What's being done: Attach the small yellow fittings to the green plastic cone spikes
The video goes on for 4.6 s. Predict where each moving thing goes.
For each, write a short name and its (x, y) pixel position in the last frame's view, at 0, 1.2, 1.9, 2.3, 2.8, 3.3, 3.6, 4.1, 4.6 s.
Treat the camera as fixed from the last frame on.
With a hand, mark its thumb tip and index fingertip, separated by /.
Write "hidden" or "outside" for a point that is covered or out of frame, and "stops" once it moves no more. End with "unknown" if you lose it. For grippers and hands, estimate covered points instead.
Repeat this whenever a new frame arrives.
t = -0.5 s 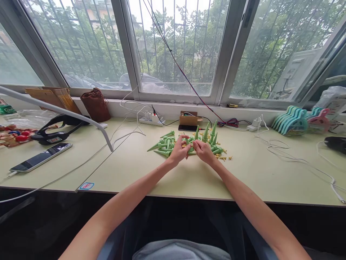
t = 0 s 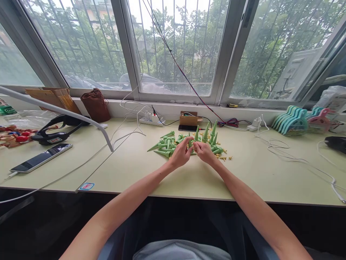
green plastic cone spike: (191, 145) (192, 145) (194, 151) (190, 152) (191, 150) (190, 151) stops

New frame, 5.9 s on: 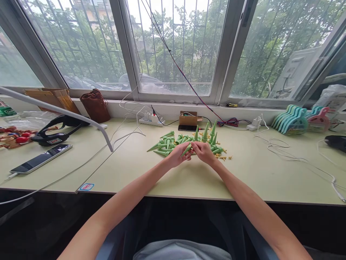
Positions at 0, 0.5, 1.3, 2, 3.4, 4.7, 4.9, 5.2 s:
left hand: (192, 143)/(192, 146) (192, 144)/(191, 143) (189, 142)/(188, 142) (194, 148)/(185, 153) (193, 152)/(187, 155) (192, 151)/(188, 155) (192, 150)/(187, 154) (192, 148)/(187, 154)
right hand: (191, 143)/(194, 152) (191, 144)/(193, 152) (193, 143)/(195, 149) (193, 145)/(195, 151) (194, 152)/(193, 155) stops

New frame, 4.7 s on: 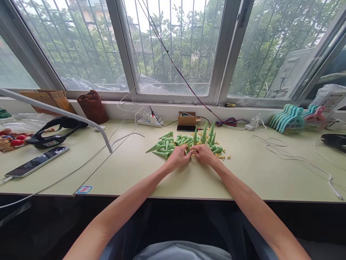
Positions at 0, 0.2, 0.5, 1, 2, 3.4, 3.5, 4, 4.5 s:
right hand: (194, 151)/(190, 153) (194, 152)/(191, 154) (196, 153)/(192, 154) (197, 152)/(196, 156) (198, 152)/(198, 154) (194, 145)/(193, 147) stops

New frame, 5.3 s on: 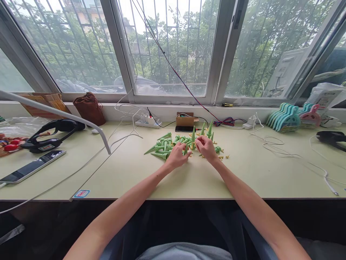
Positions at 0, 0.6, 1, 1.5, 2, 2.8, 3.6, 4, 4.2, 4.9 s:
small yellow fitting: (196, 142) (193, 142) (192, 143) (191, 144) (189, 146) stops
left hand: (191, 152)/(188, 152) (188, 143)/(185, 149) stops
right hand: (196, 140)/(197, 144) (193, 142)/(194, 145) (193, 143)/(193, 147) (192, 144)/(192, 147) (190, 146)/(190, 149) (189, 148)/(190, 151) (189, 145)/(195, 154) (189, 144)/(194, 153) (188, 147)/(190, 151) (189, 146)/(193, 153)

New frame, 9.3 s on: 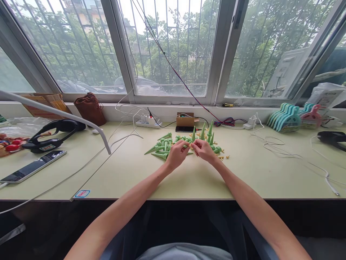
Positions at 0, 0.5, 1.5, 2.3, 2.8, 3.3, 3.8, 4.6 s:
left hand: (190, 147)/(191, 147) (189, 147)/(192, 148) (191, 148)/(192, 151) (191, 148)/(191, 151) (192, 149)/(191, 153) stops

